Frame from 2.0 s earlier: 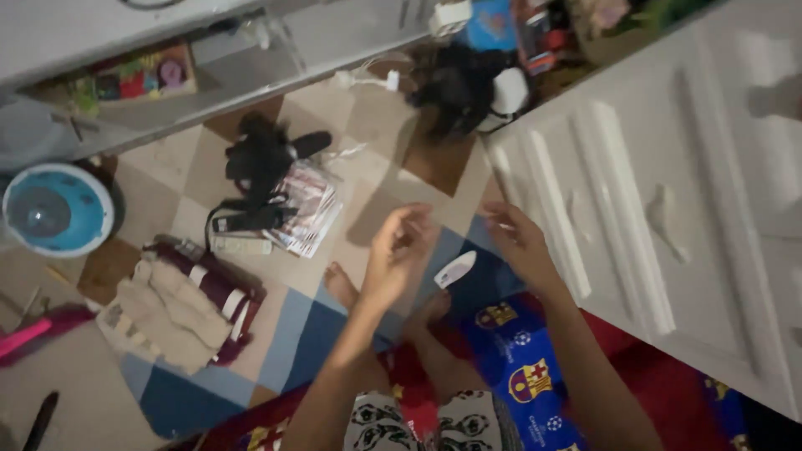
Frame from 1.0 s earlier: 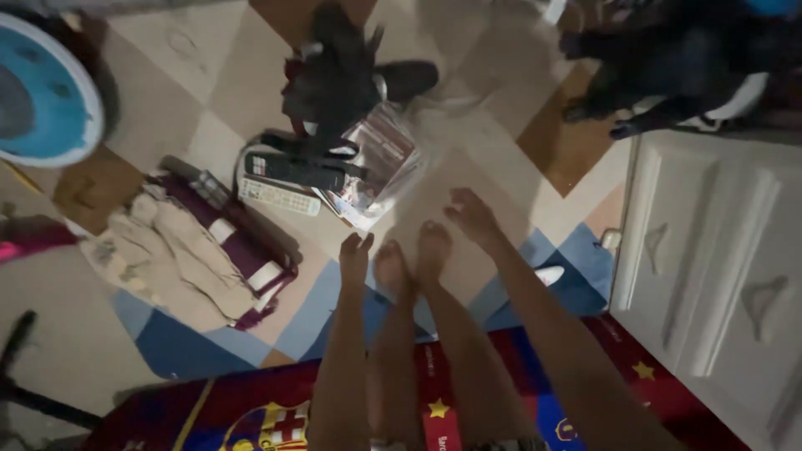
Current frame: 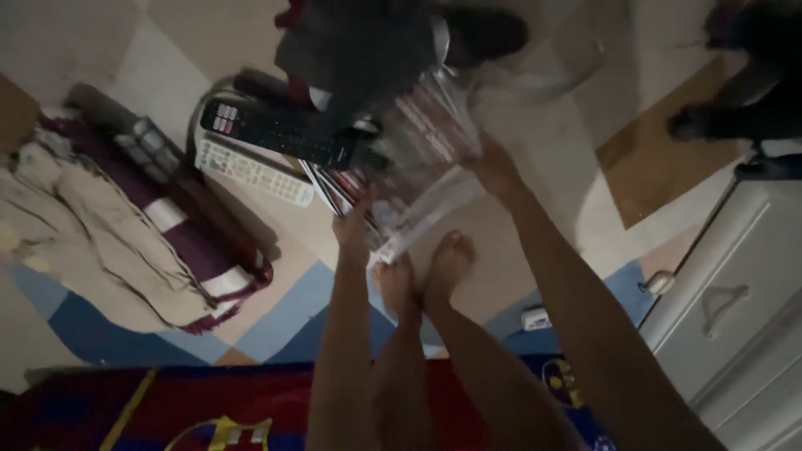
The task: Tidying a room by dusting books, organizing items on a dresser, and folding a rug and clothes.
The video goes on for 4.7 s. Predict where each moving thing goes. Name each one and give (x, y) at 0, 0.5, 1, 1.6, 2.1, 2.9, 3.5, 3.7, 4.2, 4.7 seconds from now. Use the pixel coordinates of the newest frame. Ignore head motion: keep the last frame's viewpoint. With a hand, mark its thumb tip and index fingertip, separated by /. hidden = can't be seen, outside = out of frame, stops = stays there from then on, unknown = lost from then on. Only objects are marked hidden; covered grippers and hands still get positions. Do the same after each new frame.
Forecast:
stack of red flyers in plastic bag: (407, 163) (503, 278) hidden hidden hidden hidden hidden hidden hidden hidden
left hand: (370, 202)/(361, 196) (445, 292)/(421, 257) outside unknown
right hand: (459, 157)/(464, 132) (539, 267)/(530, 257) outside unknown

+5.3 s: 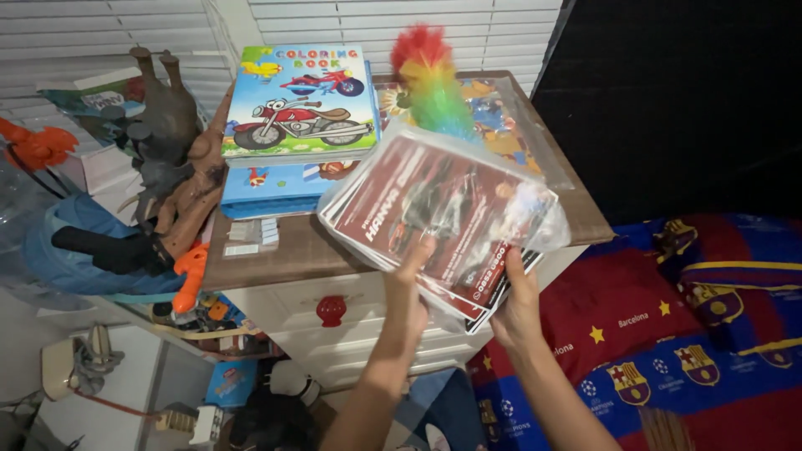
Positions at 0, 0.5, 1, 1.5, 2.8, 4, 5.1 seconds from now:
stack of red flyers in plastic bag: (441, 223) (436, 229) (414, 195) (364, 136) (309, 93) (313, 91) (305, 105)
left hand: (429, 240)/(428, 224) (421, 264)/(410, 225) (378, 206)/(375, 172) (327, 122)/(336, 108) (274, 121)/(252, 87) (273, 131)/(245, 94) (272, 140)/(247, 119)
right hand: (514, 251)/(498, 235) (524, 250)/(514, 232) (490, 174)/(474, 145) (430, 119)/(423, 80) (328, 129)/(340, 88) (336, 130)/(341, 101) (368, 148)/(361, 123)

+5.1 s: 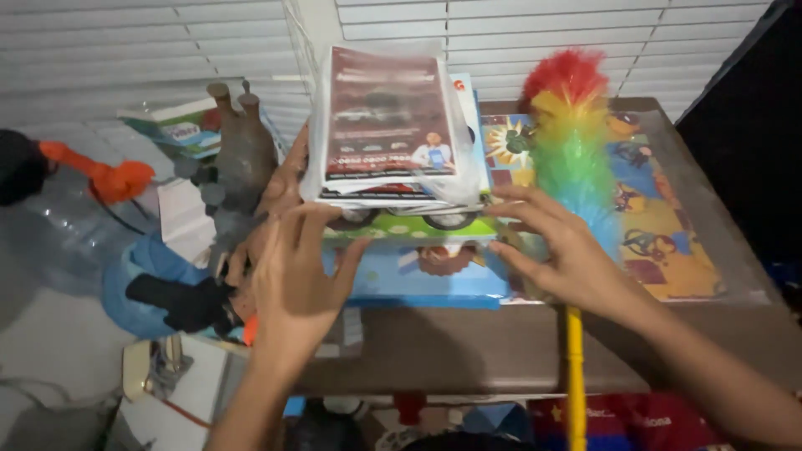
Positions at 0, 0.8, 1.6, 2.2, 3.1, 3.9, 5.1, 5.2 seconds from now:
left hand: (365, 239)/(335, 212) outside outside outside outside outside outside outside
right hand: (496, 249)/(489, 213) (658, 406)/(630, 366) outside outside outside outside outside outside

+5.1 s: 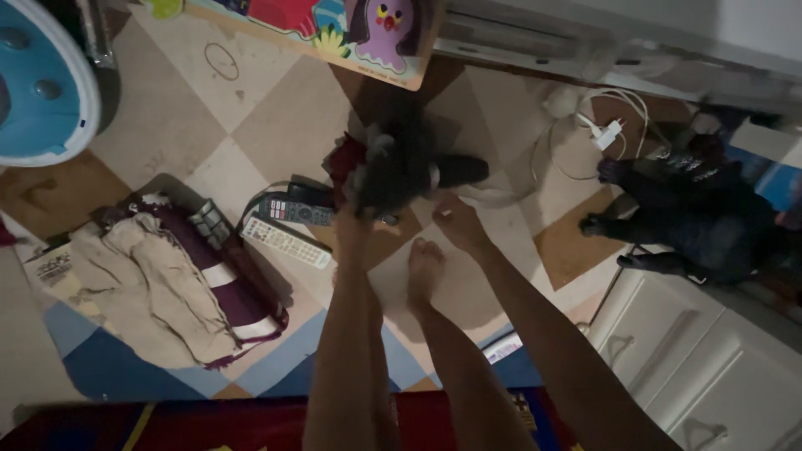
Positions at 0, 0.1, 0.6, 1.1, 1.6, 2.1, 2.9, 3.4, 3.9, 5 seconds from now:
black-wrapped flower bouquet: (399, 163) (398, 161) (417, 173) (458, 123) (711, 20) hidden hidden hidden hidden hidden
left hand: (371, 207)/(360, 189) (388, 209)/(381, 200) (434, 236)/(426, 224) (468, 189)/(450, 174) (319, 83)/(352, 60) unknown
right hand: (433, 214)/(435, 198) (438, 216)/(440, 200) (460, 227)/(475, 188) (476, 231)/(502, 195) (683, 338)/(769, 235) unknown

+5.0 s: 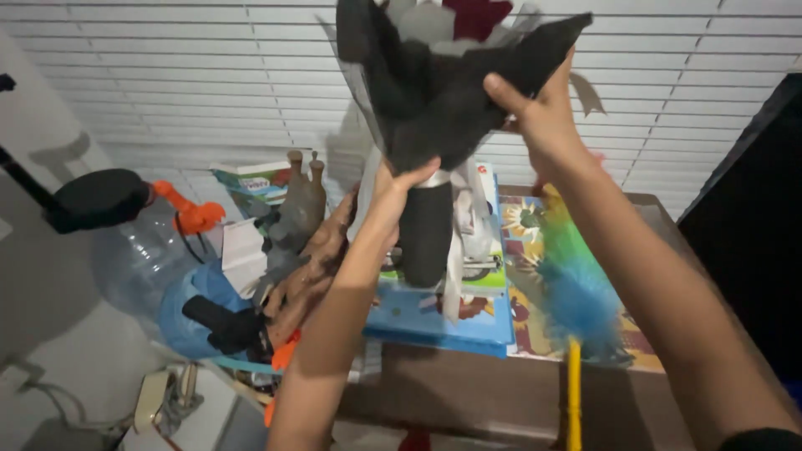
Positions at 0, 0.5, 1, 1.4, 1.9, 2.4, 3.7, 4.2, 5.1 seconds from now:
black-wrapped flower bouquet: (439, 106) (434, 149) (434, 160) (431, 159) (432, 144) (432, 149) (431, 197) stops
rainbow feather duster: (574, 269) (574, 269) (574, 269) (574, 269) (574, 269) (574, 269) (595, 251) (569, 250) (609, 256)
left hand: (436, 164)/(429, 138) (432, 174)/(443, 178) (439, 187)/(384, 146) (435, 186)/(384, 139) (453, 198)/(433, 164) (448, 215)/(432, 181) (544, 355)/(537, 324) (498, 385)/(489, 360) (520, 344)/(496, 321)
right hand: (490, 81)/(548, 25) (484, 113)/(514, 91) (485, 154)/(508, 145) (504, 180)/(520, 173) (505, 216)/(506, 183) (468, 267)/(467, 259) (580, 347)/(589, 344) (618, 386)/(644, 353) (689, 397)/(696, 356)

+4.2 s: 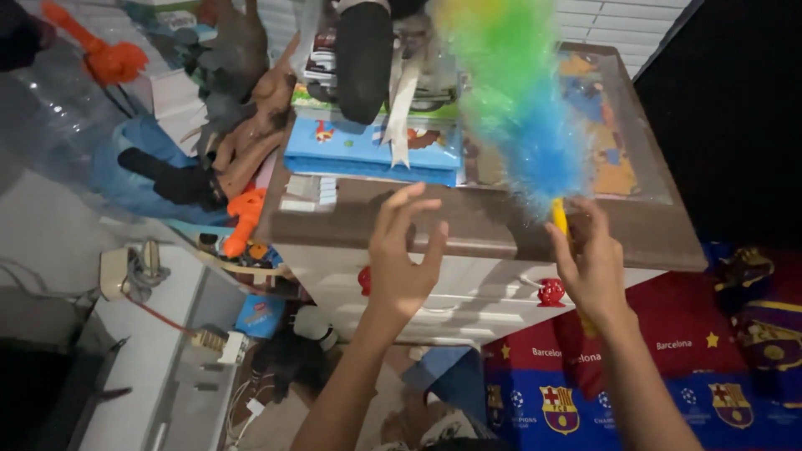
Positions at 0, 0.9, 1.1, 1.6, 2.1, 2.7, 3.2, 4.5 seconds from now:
rainbow feather duster: (524, 94) (572, 99) (494, 160) (466, 199) (460, 235) hidden hidden hidden
left hand: (443, 225)/(436, 202) (465, 184)/(444, 162) (484, 201)/(464, 186) (496, 246)/(477, 233) (423, 395)/(398, 389) outside outside outside
right hand: (551, 229)/(578, 199) (608, 233)/(621, 198) (603, 241)/(599, 210) (582, 223)/(570, 205) (490, 355)/(475, 338) outside outside outside

